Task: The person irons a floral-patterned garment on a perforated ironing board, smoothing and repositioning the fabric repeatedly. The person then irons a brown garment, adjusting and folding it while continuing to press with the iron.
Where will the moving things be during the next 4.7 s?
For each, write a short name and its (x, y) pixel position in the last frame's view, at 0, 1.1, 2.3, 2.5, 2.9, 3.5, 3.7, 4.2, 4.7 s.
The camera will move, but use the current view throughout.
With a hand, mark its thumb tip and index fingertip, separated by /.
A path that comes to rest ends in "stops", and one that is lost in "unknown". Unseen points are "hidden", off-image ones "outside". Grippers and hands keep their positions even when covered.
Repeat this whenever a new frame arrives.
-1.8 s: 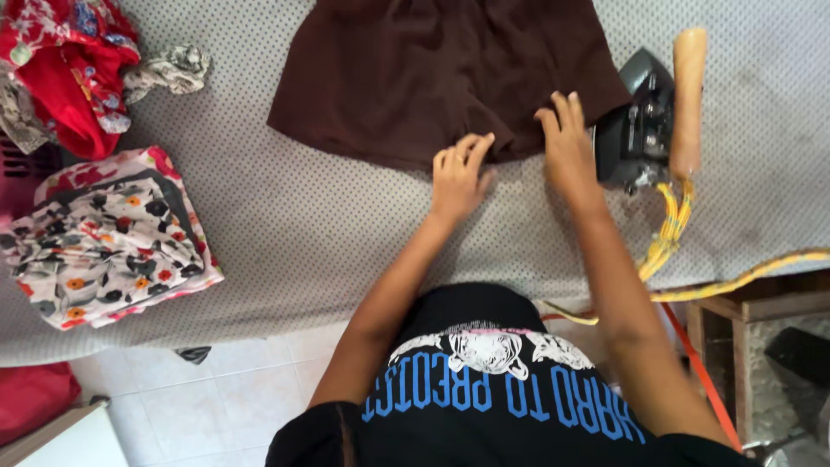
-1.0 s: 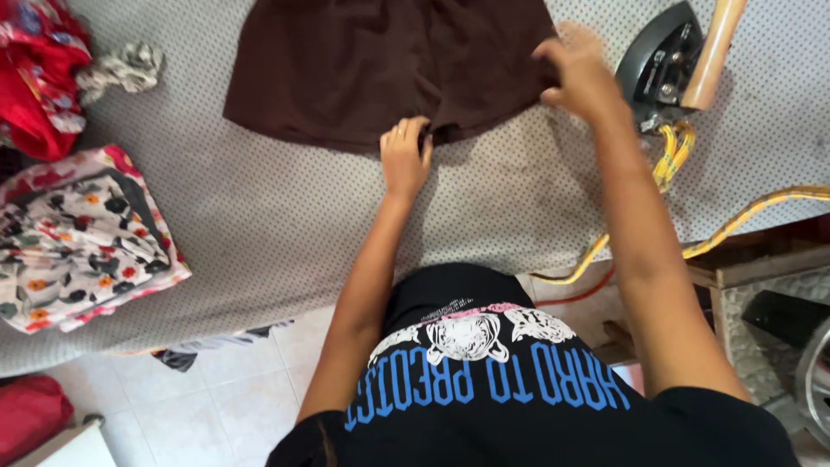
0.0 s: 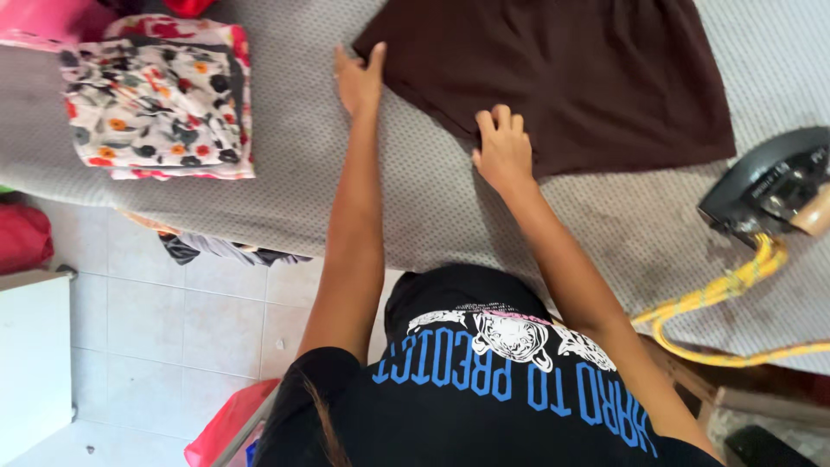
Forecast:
brown shorts: (551, 71) (543, 53) stops
black iron with wooden handle: (776, 188) (746, 170) (651, 78) (642, 88) (639, 61) (601, 65) (591, 87) (592, 144) (662, 130)
left hand: (382, 42)/(333, 41) (541, 183)/(552, 161) (540, 159)/(548, 122) (538, 157)/(544, 122) (538, 156)/(537, 124) (529, 158)/(521, 155) (512, 145)/(520, 135) (527, 139)/(534, 103) (525, 136)/(542, 105)
right hand: (476, 147)/(484, 119) (762, 187)/(793, 187) (675, 55)/(712, 41) (664, 76)/(681, 60) (651, 42)/(676, 33) (616, 51)/(644, 33) (609, 72)/(628, 52) (614, 144)/(640, 133) (687, 134)/(707, 124)

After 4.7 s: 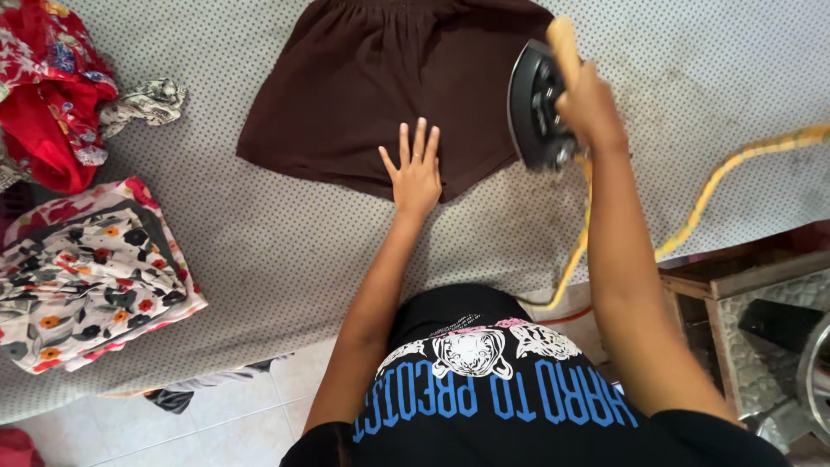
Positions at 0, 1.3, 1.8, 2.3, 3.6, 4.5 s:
black iron with wooden handle: (547, 101) (487, 102) (468, 115) (460, 154) (545, 88) (541, 124)
left hand: (434, 159)/(434, 128) (433, 186)/(418, 162) (429, 184)/(419, 161) (442, 176)/(407, 143) (436, 174)/(430, 146) (444, 184)/(439, 181)
right hand: (569, 96)/(582, 80) (501, 89)/(509, 70) (480, 99)/(496, 80) (475, 150)/(488, 128) (565, 76)/(580, 50) (563, 118)/(577, 99)

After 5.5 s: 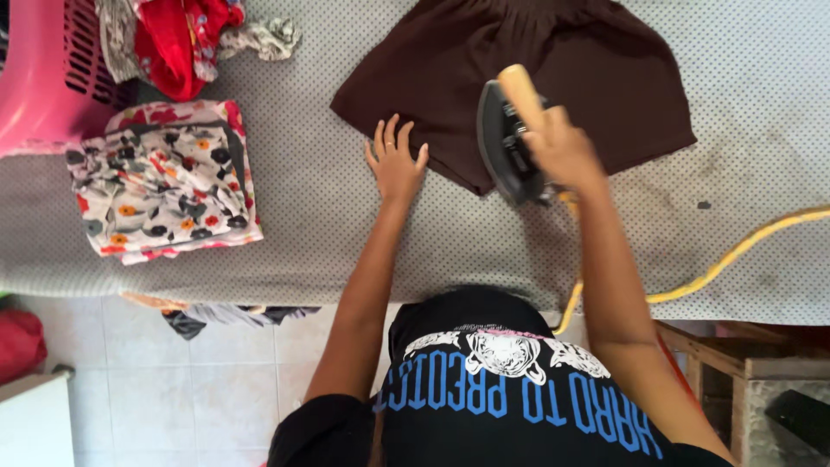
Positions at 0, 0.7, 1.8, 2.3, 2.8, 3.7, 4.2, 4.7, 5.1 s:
brown shorts: (532, 71) (532, 71) (528, 53) (523, 65) (522, 69) (522, 79) stops
black iron with wooden handle: (516, 140) (498, 105) (475, 99) (449, 81) (437, 95) (476, 71) (480, 77) (460, 134) (451, 99)
left hand: (425, 146)/(407, 123) (412, 16)/(395, 7) (364, 99)/(350, 105) (350, 103)/(343, 110) (343, 102)/(341, 109) (359, 102)/(336, 75) (468, 172)/(463, 163) (385, 141)/(387, 153) (410, 128)/(400, 140)
right hand: (528, 132)/(544, 123) (509, 94)/(528, 85) (494, 96)/(500, 72) (467, 75)/(472, 48) (454, 90)/(447, 63) (496, 51)/(498, 26) (499, 66)/(504, 39) (478, 117)/(477, 100) (473, 84)/(479, 67)

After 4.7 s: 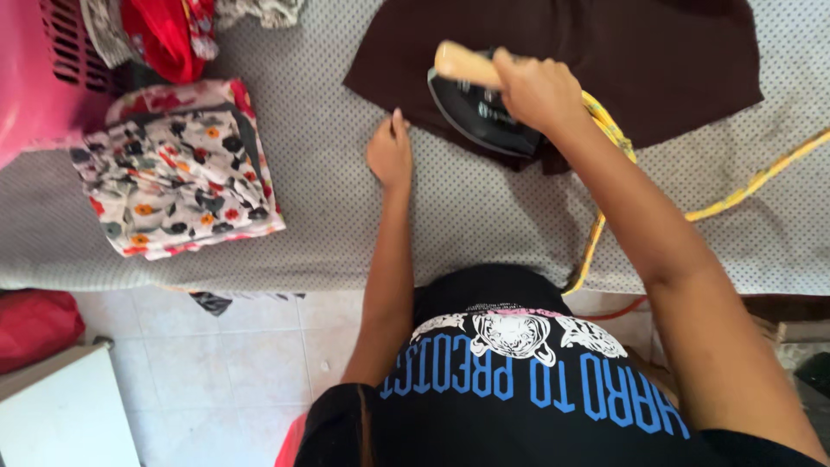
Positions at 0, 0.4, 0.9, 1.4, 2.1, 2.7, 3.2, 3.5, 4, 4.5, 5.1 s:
black iron with wooden handle: (486, 106) (477, 65) (470, 97) (446, 101) (492, 62) (528, 65) (628, 83) (586, 106) (605, 39) (648, 64) (649, 107)
left hand: (402, 114)/(403, 126) (429, 98)/(418, 111) (370, 83)/(346, 86) (360, 73)/(352, 81) (359, 78)/(349, 87) (480, 94)/(454, 54) (490, 89)/(470, 51) (527, 96)/(500, 56) (523, 101)/(523, 67) (522, 105)/(523, 70) (525, 100)/(526, 63)
right hand: (507, 87)/(507, 67) (502, 48)/(510, 27) (484, 74)/(482, 52) (459, 90)/(454, 71) (518, 42)/(523, 17) (555, 54)/(559, 23) (657, 78)/(685, 50) (612, 105)/(632, 87) (627, 24)/outside (684, 54)/(709, 26) (677, 106)/(705, 89)

